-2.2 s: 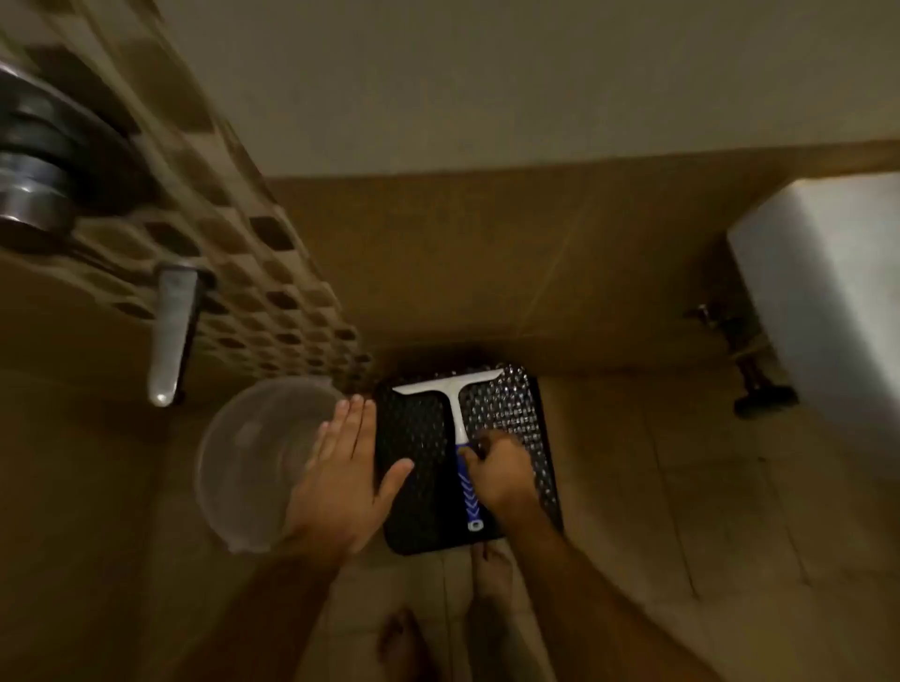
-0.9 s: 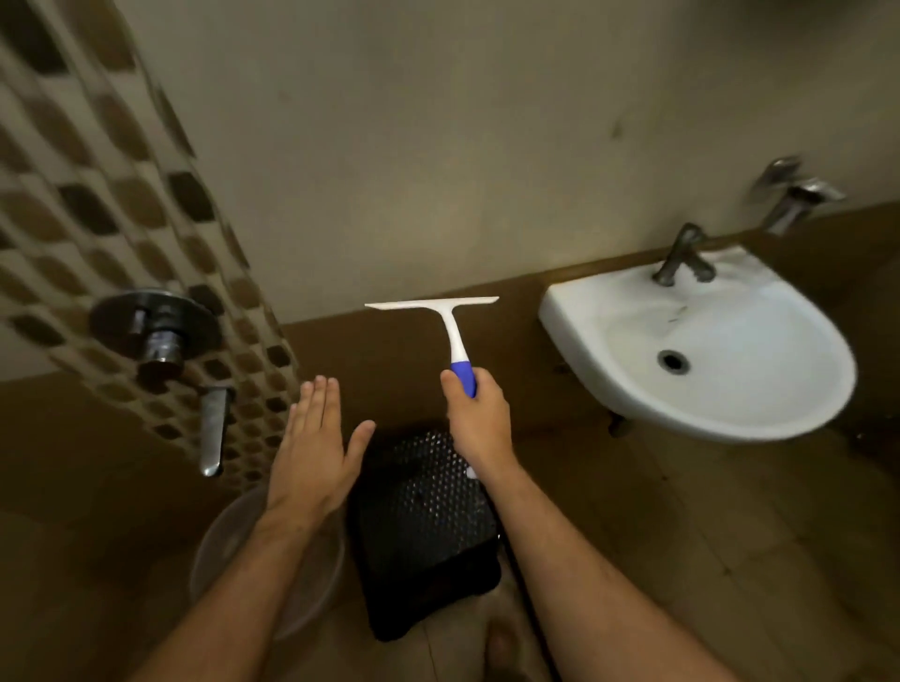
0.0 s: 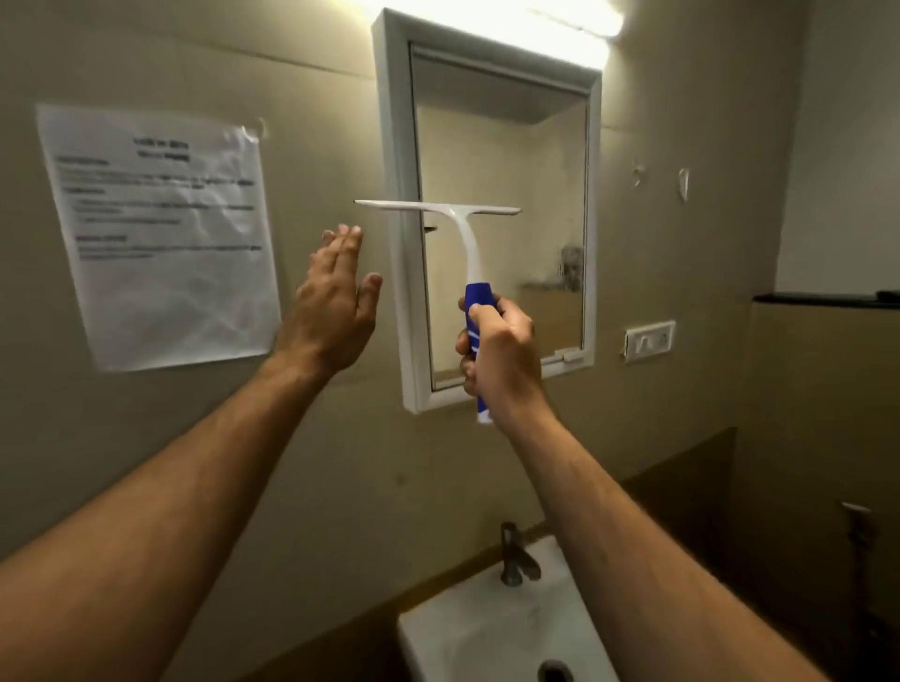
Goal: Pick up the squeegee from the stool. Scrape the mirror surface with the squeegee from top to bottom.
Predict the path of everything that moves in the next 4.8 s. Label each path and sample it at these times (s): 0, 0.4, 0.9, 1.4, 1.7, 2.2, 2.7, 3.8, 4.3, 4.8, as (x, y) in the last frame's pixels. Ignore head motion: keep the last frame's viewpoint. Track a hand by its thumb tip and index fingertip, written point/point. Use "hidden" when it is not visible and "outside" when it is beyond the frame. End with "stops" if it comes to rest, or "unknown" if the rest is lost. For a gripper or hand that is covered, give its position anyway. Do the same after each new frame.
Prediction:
white squeegee with blue handle: (472, 260) (501, 160) (507, 123) (505, 129) (507, 166) (507, 161) (504, 155) (507, 177) (506, 165) (509, 183)
left hand: (373, 270)/(353, 225) (392, 158)/(384, 107) (402, 124)/(380, 83) (408, 155)/(395, 128) (407, 164)/(385, 127) (405, 168)/(386, 133) (406, 168)/(386, 132) (401, 178)/(384, 146) (401, 180)/(385, 148) (402, 185)/(390, 162)
right hand: (475, 316)/(457, 313) (507, 173)/(485, 210) (510, 136)/(491, 168) (507, 147)/(491, 156) (506, 185)/(488, 196) (507, 181)/(492, 194) (501, 177)/(489, 191) (509, 196)/(493, 219) (508, 183)/(493, 208) (512, 200)/(499, 227)

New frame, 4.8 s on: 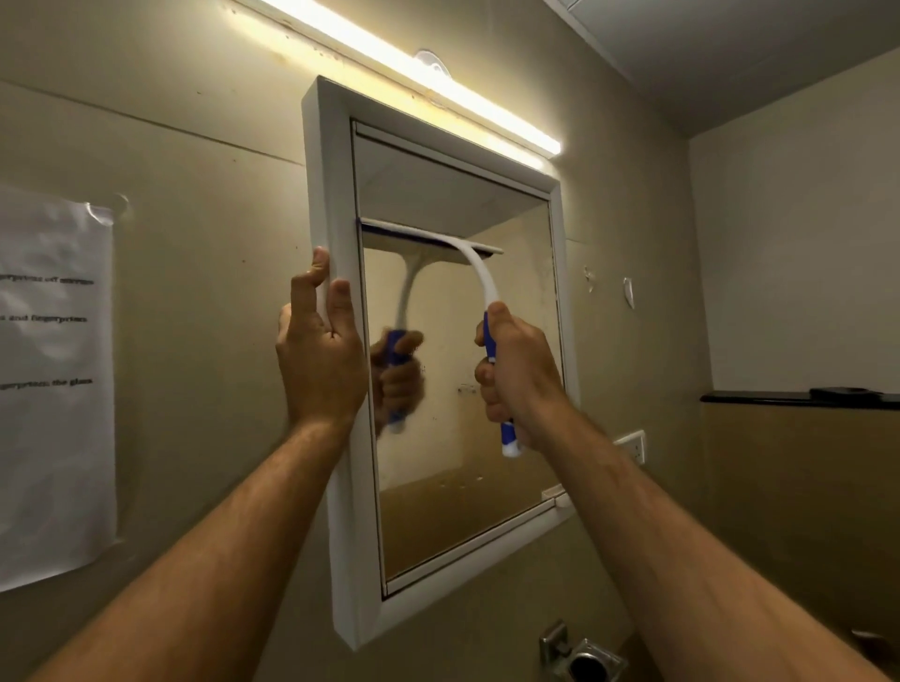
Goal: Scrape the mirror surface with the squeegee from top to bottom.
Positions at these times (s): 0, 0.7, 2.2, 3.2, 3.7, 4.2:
white squeegee with blue handle: (488, 284) (489, 324) (499, 364) (493, 401) (495, 405) (495, 396)
left hand: (338, 284)/(321, 254) (336, 316)/(319, 279) (338, 329)/(316, 290) (347, 330)/(327, 288) stops
right hand: (494, 306)/(478, 342) (502, 353)/(479, 384) (523, 396)/(483, 398) (513, 442)/(480, 444) (522, 454)/(481, 455) (515, 437)/(482, 444)

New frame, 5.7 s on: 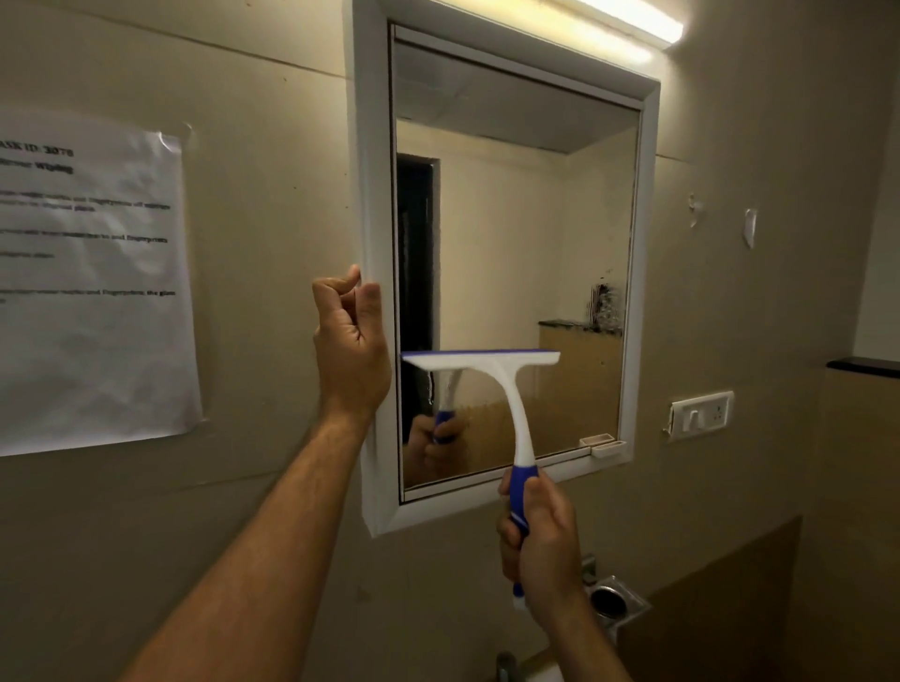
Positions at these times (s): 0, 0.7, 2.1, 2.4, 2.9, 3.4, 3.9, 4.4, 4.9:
white squeegee with blue handle: (519, 422) (529, 406) (523, 411) (522, 465) (519, 482) (516, 467) (515, 333) (525, 225) (524, 150)
left hand: (370, 286)/(360, 286) (375, 290)/(360, 290) (372, 301)/(359, 296) (372, 340)/(364, 331) (373, 340)/(366, 335) (369, 339)/(363, 334) (362, 298)/(353, 295) (360, 171)/(346, 158) (364, 177)/(347, 160)
right hand: (528, 475)/(496, 487) (543, 453)/(510, 473) (533, 461)/(502, 478) (541, 511)/(501, 529) (530, 523)/(498, 543) (531, 510)/(498, 532) (532, 363)/(491, 399) (541, 250)/(498, 289) (536, 176)/(494, 217)

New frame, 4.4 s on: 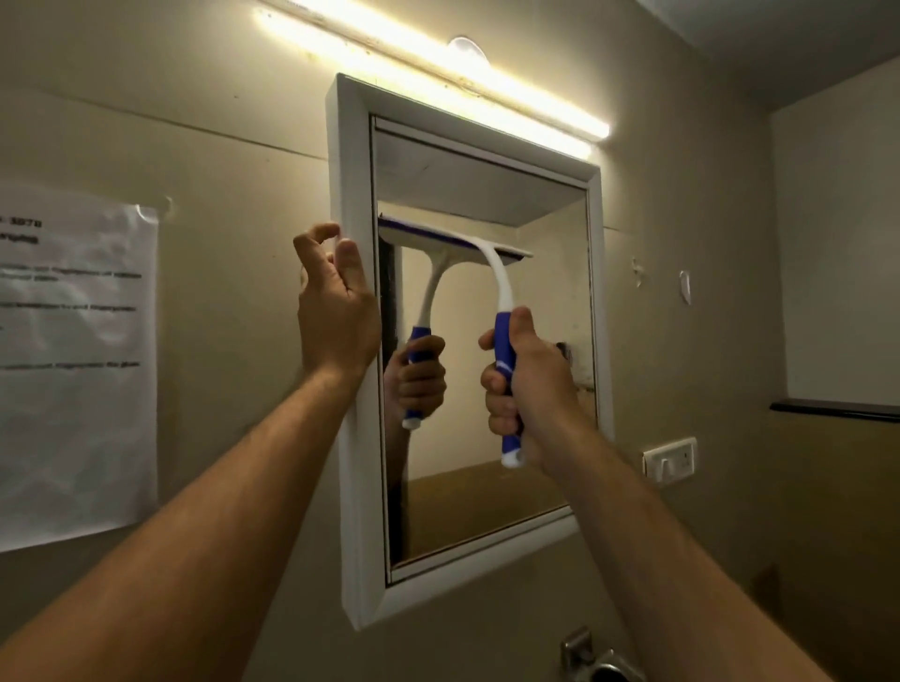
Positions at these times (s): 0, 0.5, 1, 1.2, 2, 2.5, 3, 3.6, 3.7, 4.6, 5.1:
white squeegee with blue handle: (503, 285) (498, 221) (492, 203) (490, 267) (504, 361) (505, 430) (508, 485) (517, 545) (520, 552) (519, 517) (516, 506)
left hand: (344, 240)/(329, 229) (348, 245)/(330, 230) (346, 246)/(329, 231) (350, 256)/(332, 234) (345, 326)/(329, 286) (345, 336)/(328, 298) (342, 399)/(330, 358) (339, 450)/(329, 412) (340, 451)/(331, 413) stops
right hand: (519, 308)/(481, 346) (509, 243)/(472, 280) (507, 225)/(471, 264) (504, 290)/(469, 331) (523, 386)/(486, 429) (524, 467)/(488, 500) (528, 531)/(492, 560) (539, 594)/(504, 620) (539, 600)/(505, 630) (539, 559)/(509, 599) (534, 548)/(504, 582)

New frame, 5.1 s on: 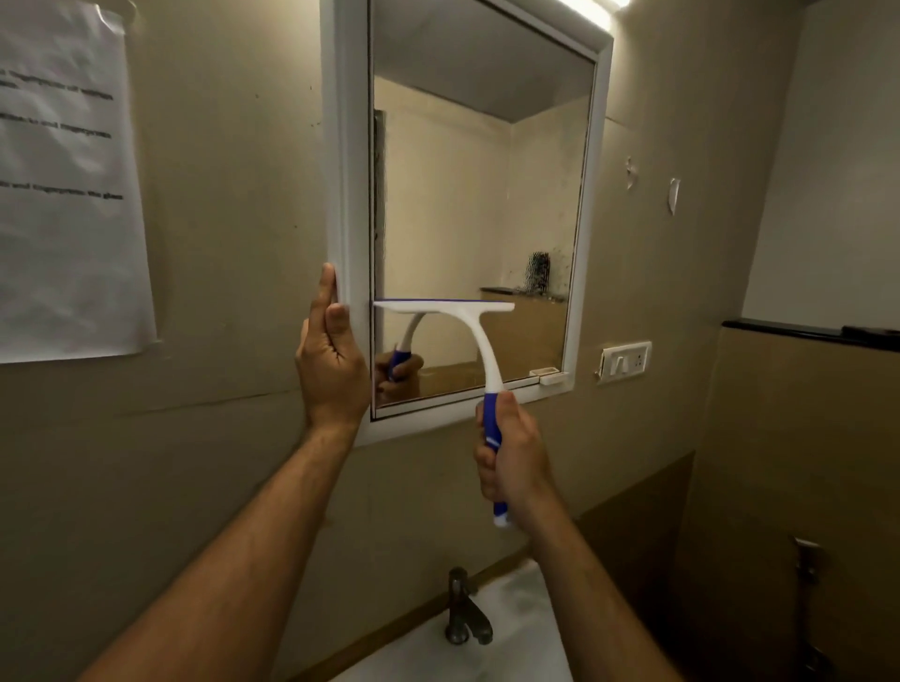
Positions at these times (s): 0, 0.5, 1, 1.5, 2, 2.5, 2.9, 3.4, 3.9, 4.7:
white squeegee with blue handle: (489, 361) (493, 427) (500, 440) (493, 432) (490, 440) (491, 430) (496, 408) (493, 358) (486, 387) (513, 293)
left hand: (337, 304)/(326, 263) (336, 306)/(326, 267) (334, 306)/(325, 267) (334, 307)/(325, 270) (334, 306)/(324, 269) (332, 307)/(323, 271) (336, 306)/(326, 270) (336, 306)/(325, 265) (338, 306)/(327, 268) (335, 282)/(337, 267)
right hand: (501, 393)/(473, 421) (507, 456)/(484, 485) (514, 470)/(492, 499) (507, 464)/(480, 495) (500, 473)/(478, 503) (504, 459)/(484, 491) (511, 440)/(485, 471) (500, 392)/(470, 419) (498, 419)/(471, 439) (530, 324)/(508, 343)

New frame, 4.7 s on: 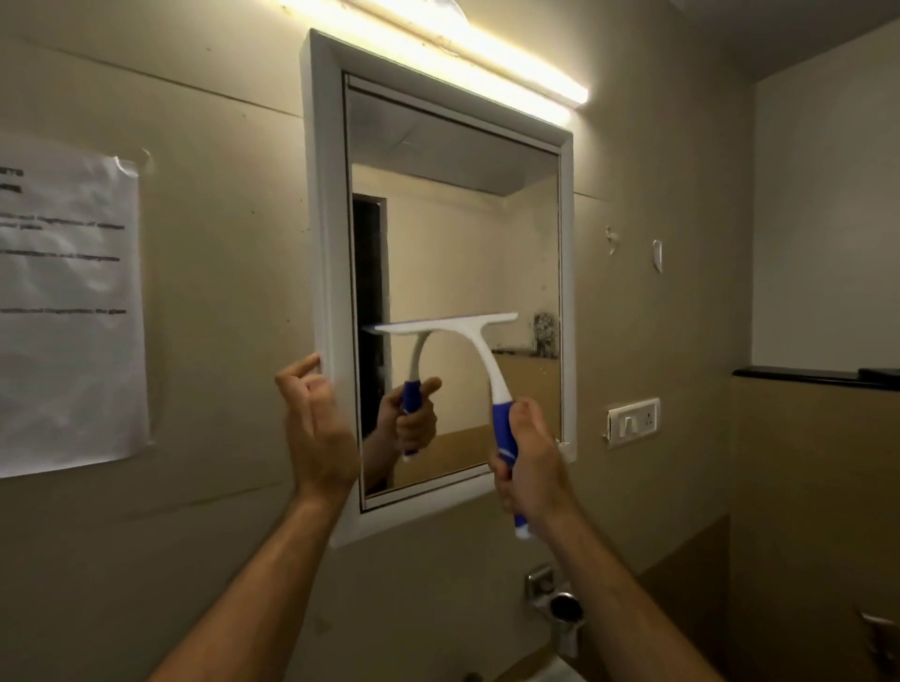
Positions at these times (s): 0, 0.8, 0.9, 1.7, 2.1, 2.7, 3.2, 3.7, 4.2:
white squeegee with blue handle: (494, 373) (519, 359) (514, 393) (530, 386) (524, 431) (516, 445) (528, 429) (528, 433) (529, 468)
left hand: (318, 376)/(320, 361) (327, 277)/(316, 283) (328, 279)/(319, 286) (329, 284)/(324, 292) (325, 285)/(322, 292) (332, 288)/(312, 287) stops
right hand: (512, 404)/(493, 424) (530, 403)/(517, 392) (535, 441)/(517, 425) (557, 431)/(515, 446) (545, 484)/(521, 515) (539, 499)/(517, 528) (554, 479)/(528, 511) (552, 483)/(530, 513) (554, 521)/(534, 553)

